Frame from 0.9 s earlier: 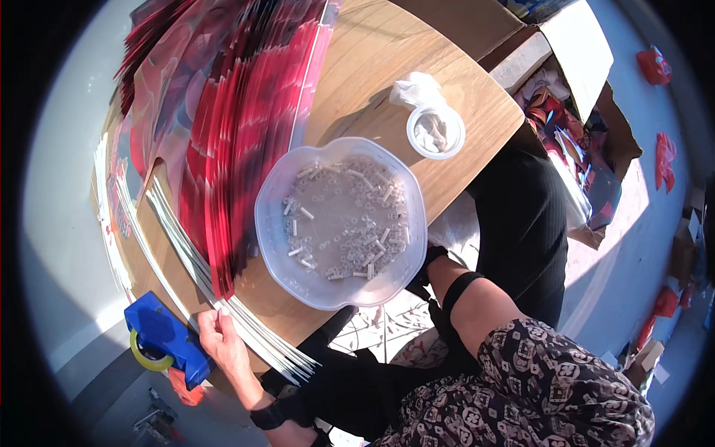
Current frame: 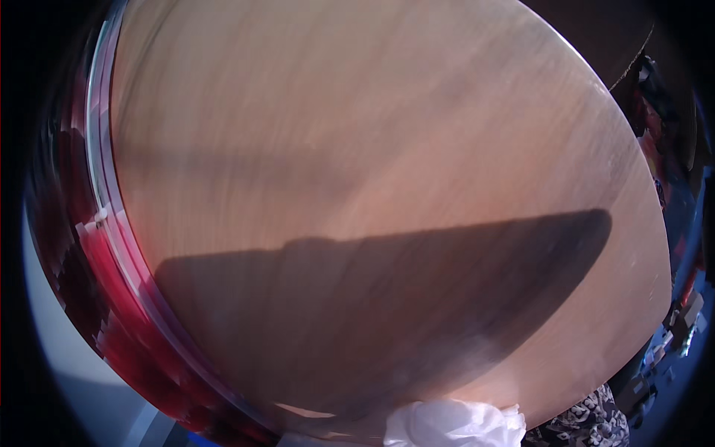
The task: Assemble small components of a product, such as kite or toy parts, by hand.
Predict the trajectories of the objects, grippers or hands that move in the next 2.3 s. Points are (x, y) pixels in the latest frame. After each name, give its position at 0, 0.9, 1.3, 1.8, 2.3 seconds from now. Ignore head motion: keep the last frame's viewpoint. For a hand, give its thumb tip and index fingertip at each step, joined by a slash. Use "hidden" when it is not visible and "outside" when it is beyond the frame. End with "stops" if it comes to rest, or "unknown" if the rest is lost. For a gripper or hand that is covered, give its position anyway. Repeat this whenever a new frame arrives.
small bunch of thin white rods: hidden hidden (246, 415) outside outside
left hand: (255, 408)/(246, 405) (272, 416)/(281, 421) (265, 421)/(274, 426) outside outside
right hand: (412, 262)/(412, 270) (404, 347)/(412, 352) outside outside outside

